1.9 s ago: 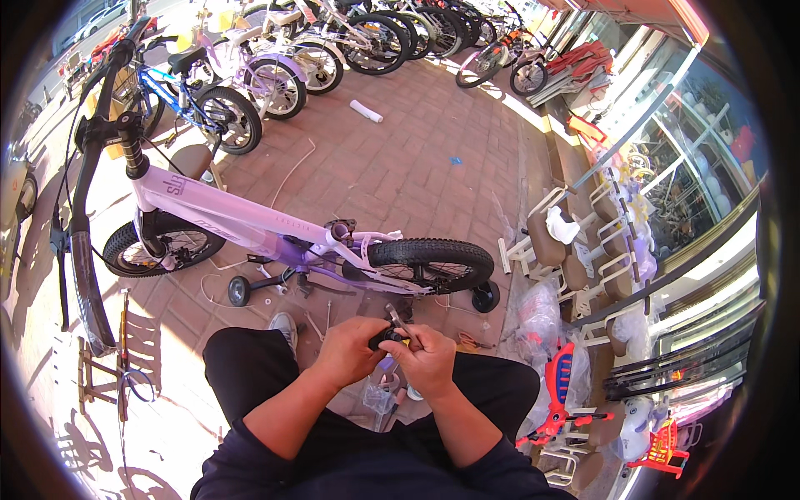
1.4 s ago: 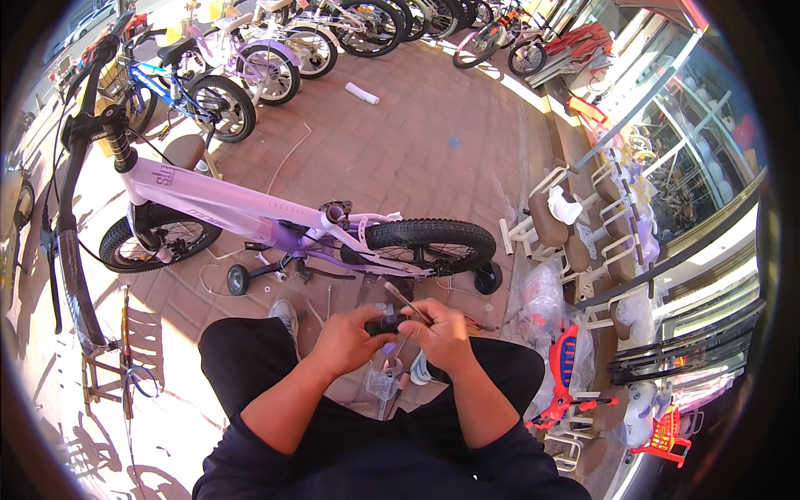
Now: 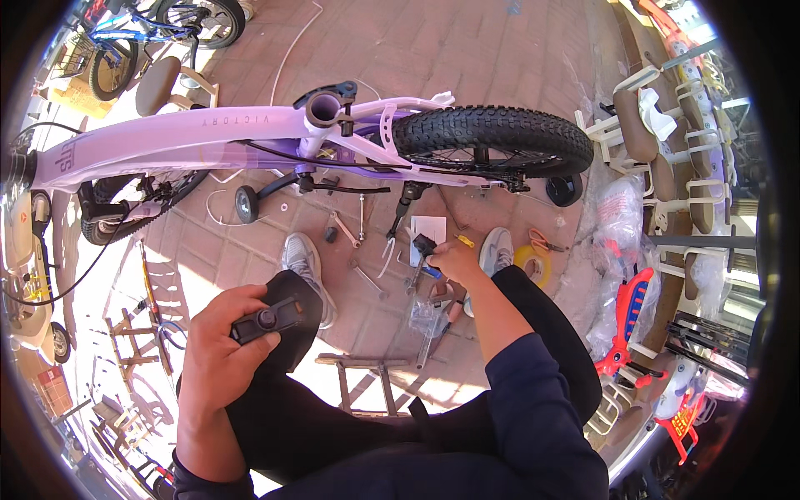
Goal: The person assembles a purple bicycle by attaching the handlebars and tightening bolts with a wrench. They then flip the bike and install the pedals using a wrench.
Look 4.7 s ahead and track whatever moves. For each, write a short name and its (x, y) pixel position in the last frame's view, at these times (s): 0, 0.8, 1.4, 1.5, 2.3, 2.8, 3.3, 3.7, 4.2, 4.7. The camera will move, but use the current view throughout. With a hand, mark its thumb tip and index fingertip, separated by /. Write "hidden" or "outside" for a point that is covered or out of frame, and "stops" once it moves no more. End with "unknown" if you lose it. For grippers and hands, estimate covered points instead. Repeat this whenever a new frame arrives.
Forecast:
black bicycle pedal: (266, 321) (203, 281) (228, 266) (230, 266) (427, 346) (404, 356) (381, 385) (388, 379) (244, 464) outside
black bicycle pedal: (270, 315) (209, 274) (235, 261) (237, 260) hidden hidden (389, 387) (395, 382) hidden hidden
left hand: (274, 345)/(267, 314) (168, 278)/(172, 261) (220, 248)/(224, 230) (209, 258)/(212, 242) (420, 363)/(411, 331) (402, 373)/(394, 342) (384, 405)/(377, 382) (387, 398)/(378, 379) (254, 482)/(240, 460) outside
right hand: (429, 262)/(434, 257) (614, 295)/(599, 286) (489, 358)/(479, 353) (485, 346)/(473, 341) (578, 274)/(565, 268) (548, 318)/(568, 292) (520, 404)/(518, 376) (537, 400)/(527, 383) (474, 388)/(486, 361) (117, 342)/(129, 321)

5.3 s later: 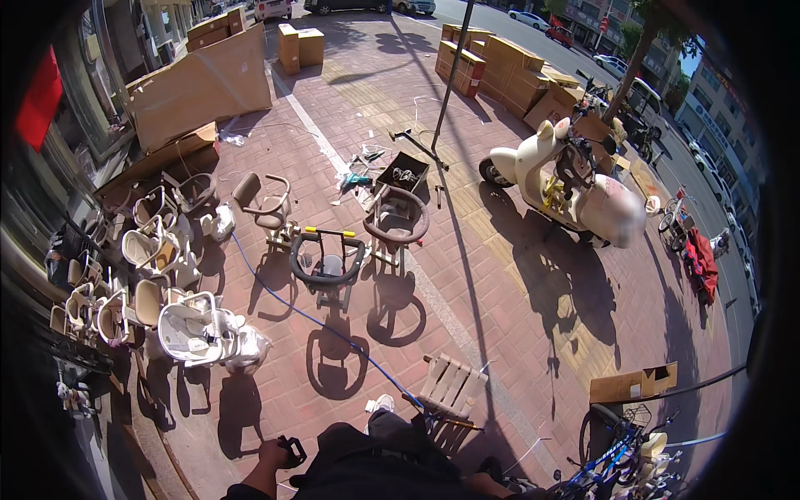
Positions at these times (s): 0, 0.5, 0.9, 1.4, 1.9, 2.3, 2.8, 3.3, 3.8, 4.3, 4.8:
black bicycle pedal: (291, 452) (321, 337) (346, 266) (328, 261) (265, 270) (263, 248) (283, 272) (320, 277) (353, 280) (335, 159) (332, 255)
large flat pedal wrench with black grip: hidden hidden hidden hidden hidden hidden hidden hidden hidden (306, 158) (320, 294)
black child seat with red pattern and yellow grips: (328, 262) (328, 262) (328, 262) (317, 275) (261, 277) (241, 247) (251, 248) stops
brown child seat with padded ring rail: (396, 217) (396, 217) (396, 217) (391, 218) (373, 180) (306, 164) (289, 168) stops
left hand: (288, 456)/(279, 451) (315, 335)/(312, 329) (339, 267)/(335, 257) (322, 261)/(320, 262) (261, 274)/(259, 271) (260, 249)/(262, 247) (278, 270)/(273, 276) (343, 309)/(342, 323) (347, 283)/(346, 289) (338, 163)/(335, 167) (340, 263)/(320, 272)
right hand: (460, 473)/(460, 475) (464, 313)/(462, 318) (431, 278)/(433, 284) (376, 226)/(379, 231) (367, 189)/(369, 192) (314, 175)/(317, 175) (348, 175)/(351, 176) (345, 183)/(345, 183) (360, 161)/(358, 160) (306, 157)/(305, 160) (298, 248)/(331, 266)

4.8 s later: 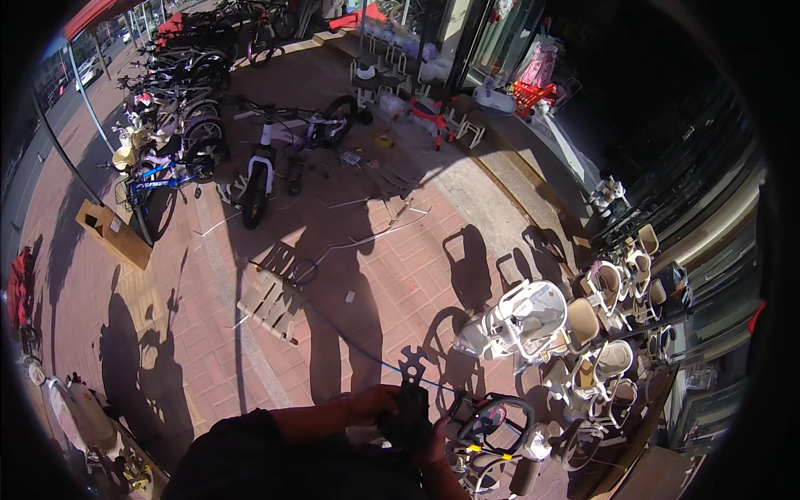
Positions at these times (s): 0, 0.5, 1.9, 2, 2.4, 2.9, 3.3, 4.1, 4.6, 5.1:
black bicycle pedal: (405, 419) (278, 360) hidden hidden hidden hidden (376, 131) (381, 125) (385, 127) (378, 131)
large flat pedal wrench with black grip: (411, 372) (484, 329) (358, 106) (355, 97) (350, 128) (385, 151) (381, 121) (377, 117) (375, 115) (386, 118)
left hand: (394, 411)/(415, 399) (267, 359)/(265, 361) (380, 124)/(379, 114) (375, 120)/(374, 114) (366, 114)/(361, 120) (385, 140)/(381, 145) (382, 131)/(372, 124) (383, 130)/(378, 122) (385, 132)/(383, 122) (382, 134)/(374, 129)
right hand: (446, 414)/(403, 407) (469, 350)/(473, 358) (373, 117)/(369, 121) (370, 106)/(366, 110) (379, 127)/(376, 130) (392, 161)/(390, 164) (381, 133)/(383, 132) (382, 123)/(386, 122) (384, 121)/(388, 120) (385, 130)/(386, 129)

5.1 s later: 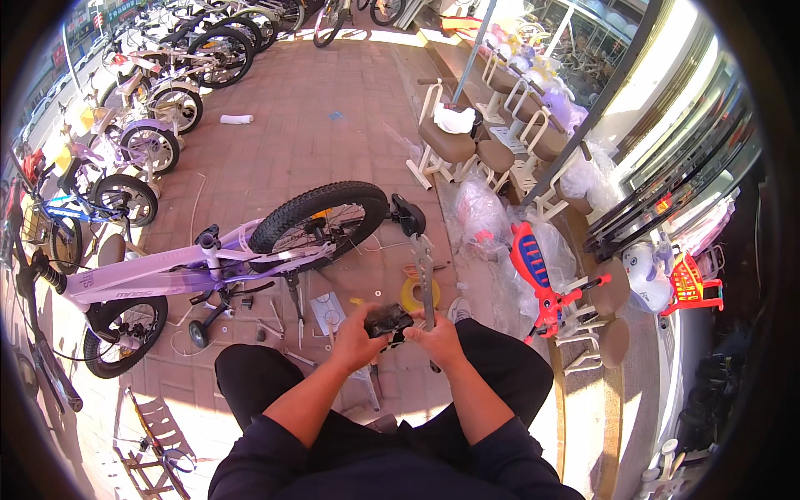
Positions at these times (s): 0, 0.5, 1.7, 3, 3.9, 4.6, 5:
black bicycle pedal: (384, 320) (360, 351) (384, 307) (386, 312) (388, 318) (385, 326) (384, 319)
black bicycle pedal: (396, 325) (393, 369) hidden (344, 313) stops
large flat pedal wrench with black grip: (426, 287) (411, 343) (397, 295) (419, 305) (392, 302) (375, 294) (374, 291)
left hand: (389, 339)/(377, 309) (359, 346)/(356, 339) (371, 317)/(373, 311) (383, 326)/(378, 317) (373, 327)/(376, 321) (377, 336)/(375, 327) (374, 331)/(373, 321)
right hand: (404, 328)/(413, 317) (402, 364)/(406, 363) (385, 317)/(392, 330) (405, 332)/(410, 336) (386, 326)/(392, 337) (387, 328)/(396, 325) (385, 325)/(395, 324)

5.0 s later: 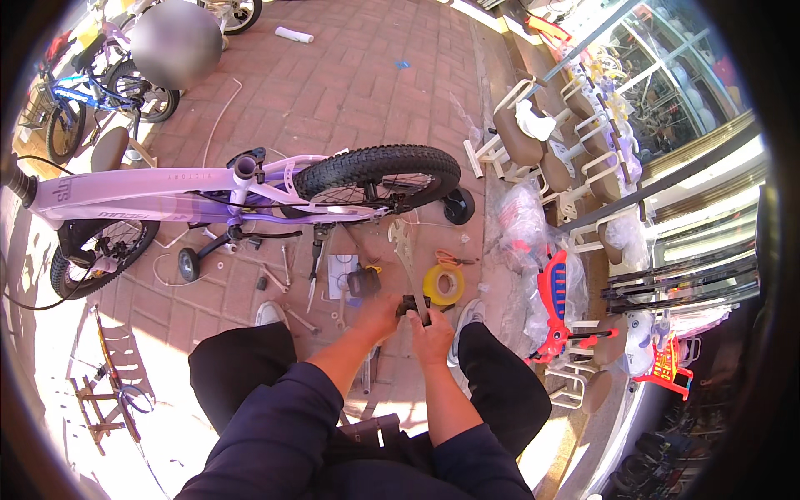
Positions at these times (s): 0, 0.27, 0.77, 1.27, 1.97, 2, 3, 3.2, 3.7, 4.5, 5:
black bicycle pedal: (410, 305) (411, 310) (400, 290) (403, 290) (411, 305) (414, 306) (311, 276) (315, 273) (312, 269) (198, 260) (253, 283)
large flat pedal wrench with black grip: (412, 275) (415, 278) (422, 277) (420, 279) (414, 269) (415, 268) (398, 136) (424, 133) (425, 149) (364, 166) (369, 183)
black bicycle crank arm: (271, 235) (271, 235) (271, 235) (271, 235) (271, 235) (271, 235) (271, 235) (271, 235) (271, 235) (204, 237) (239, 248)
left hand: (395, 314)/(398, 304) (400, 319)/(400, 312) (391, 298)/(388, 291) (390, 299)/(388, 293) (402, 311)/(396, 305) (405, 312)/(397, 305) (309, 272)/(298, 272) (311, 268)/(300, 267) (308, 258)/(303, 261) (195, 250)/(190, 250) (250, 274)/(240, 279)
right hand: (414, 316)/(424, 317) (418, 312)/(427, 320) (413, 308)/(413, 311) (419, 305)/(418, 310) (416, 310)/(428, 308) (419, 311)/(430, 309) (368, 203)/(367, 198) (393, 193)/(390, 191) (401, 218)/(397, 218) (359, 236)/(354, 236) (362, 253)/(362, 252)

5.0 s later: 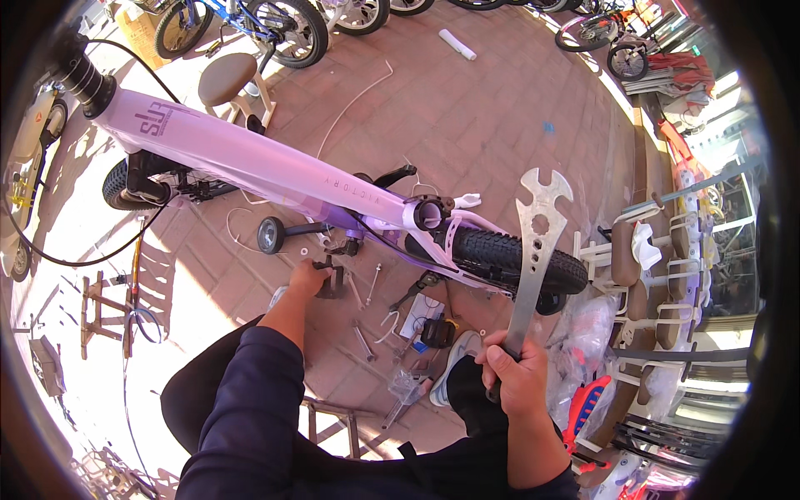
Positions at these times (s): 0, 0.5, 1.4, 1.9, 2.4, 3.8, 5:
black bicycle pedal: (329, 280) (306, 273) (280, 261) (288, 260) (279, 261) (379, 282) (385, 285)
large flat pedal wrench with black grip: (529, 281) (512, 277) (510, 267) (517, 267) (503, 271) (448, 285) (435, 275)
black bicycle crank arm: (340, 250) (329, 247) (320, 248) (324, 250) (316, 249) (343, 276) (337, 279)
left hand: (331, 271)/(316, 269) (308, 264)/(299, 261) (282, 246)/(276, 244) (290, 250)/(285, 240) (283, 247)/(281, 240) (372, 272)/(378, 240) (377, 275)/(372, 264)
right hand: (492, 347)/(489, 342) (483, 346)/(479, 341) (486, 335)/(478, 338) (491, 335)/(485, 333) (484, 336)/(481, 333) (504, 326)/(506, 309) (491, 305)/(495, 293)

